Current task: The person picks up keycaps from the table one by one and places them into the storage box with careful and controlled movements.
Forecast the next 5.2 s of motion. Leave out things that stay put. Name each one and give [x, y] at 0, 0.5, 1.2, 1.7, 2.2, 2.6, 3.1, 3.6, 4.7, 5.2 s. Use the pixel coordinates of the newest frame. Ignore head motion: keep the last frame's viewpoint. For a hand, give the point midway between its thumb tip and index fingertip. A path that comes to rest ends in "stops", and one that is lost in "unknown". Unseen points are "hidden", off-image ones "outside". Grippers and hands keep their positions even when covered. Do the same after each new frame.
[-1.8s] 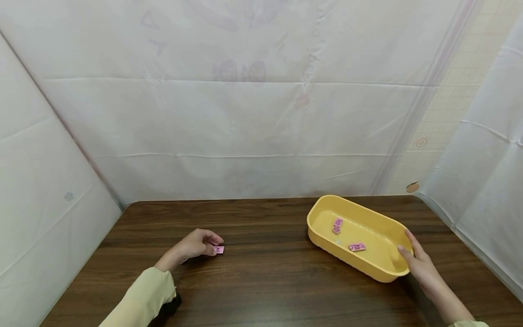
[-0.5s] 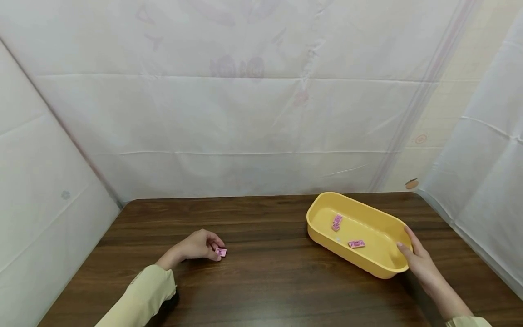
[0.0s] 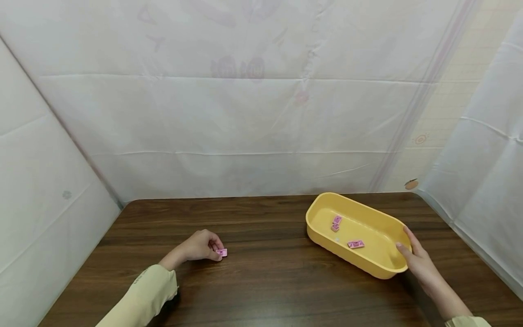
long pink keycap: [221, 253] [228, 247] [240, 243] [250, 238] [262, 234] [271, 232] [281, 226] [293, 225] [324, 220] [338, 220]
left hand: [214, 257] [222, 252] [235, 246] [245, 242] [257, 237] [266, 234] [276, 229] [289, 228] [320, 223] [334, 223]

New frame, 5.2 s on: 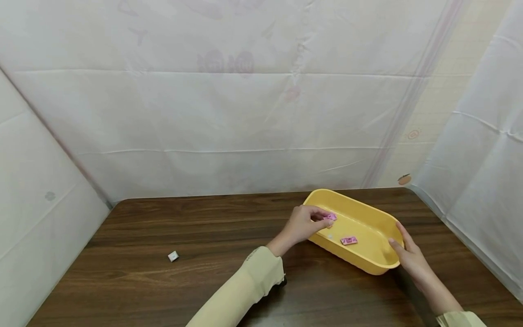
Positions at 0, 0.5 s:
long pink keycap: [330, 217] [343, 220]
left hand: [326, 221] [340, 223]

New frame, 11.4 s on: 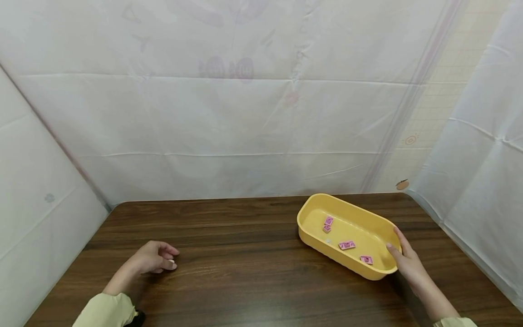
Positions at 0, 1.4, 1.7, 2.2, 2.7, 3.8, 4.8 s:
small white keycap: [172, 262] [196, 254] [205, 250] [217, 248] [232, 242] [263, 225] [292, 220]
left hand: [168, 263] [192, 255] [201, 251] [214, 248] [228, 242] [259, 226] [290, 220]

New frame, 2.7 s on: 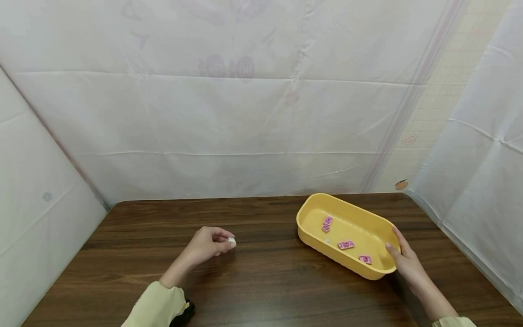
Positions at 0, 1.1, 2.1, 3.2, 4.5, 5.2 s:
small white keycap: [231, 242] [262, 225] [292, 219] [319, 217] [342, 220] [342, 226]
left hand: [227, 242] [258, 226] [290, 220] [316, 218] [340, 223] [339, 229]

